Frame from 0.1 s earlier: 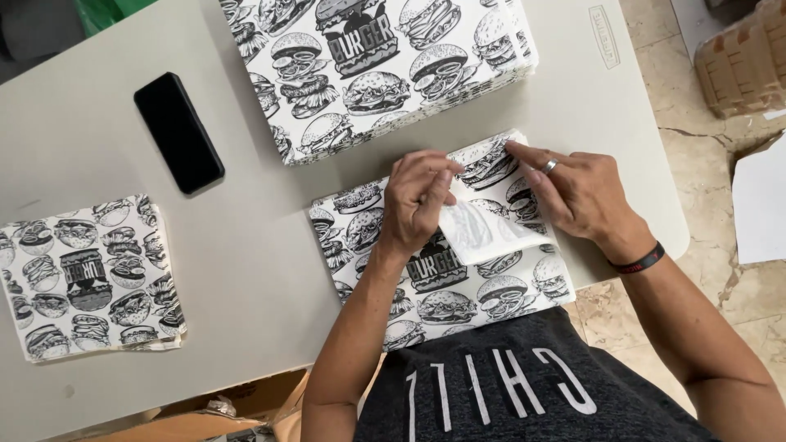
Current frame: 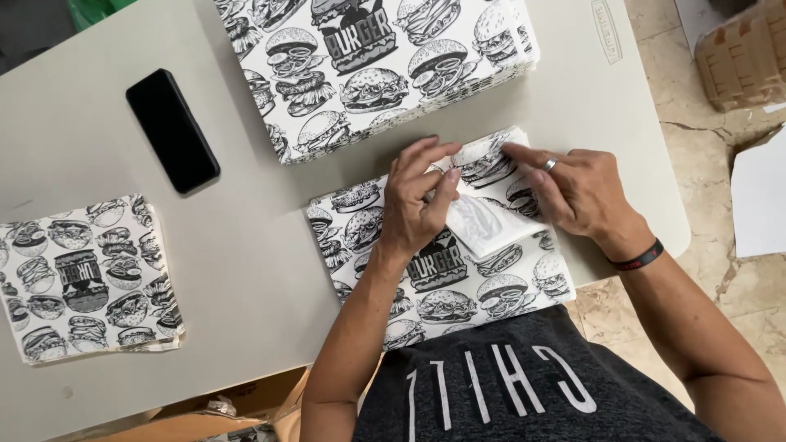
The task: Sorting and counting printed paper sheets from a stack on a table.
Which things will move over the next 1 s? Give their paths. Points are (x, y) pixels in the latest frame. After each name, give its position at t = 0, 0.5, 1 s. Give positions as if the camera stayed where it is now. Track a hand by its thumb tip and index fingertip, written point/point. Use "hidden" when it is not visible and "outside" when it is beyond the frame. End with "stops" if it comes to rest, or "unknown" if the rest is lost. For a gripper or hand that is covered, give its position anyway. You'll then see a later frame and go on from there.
left hand: (454, 171)/(454, 197) (457, 176)/(453, 176) (462, 174)/(445, 200)
right hand: (533, 172)/(503, 151) (560, 162)/(517, 138) (544, 177)/(503, 151)

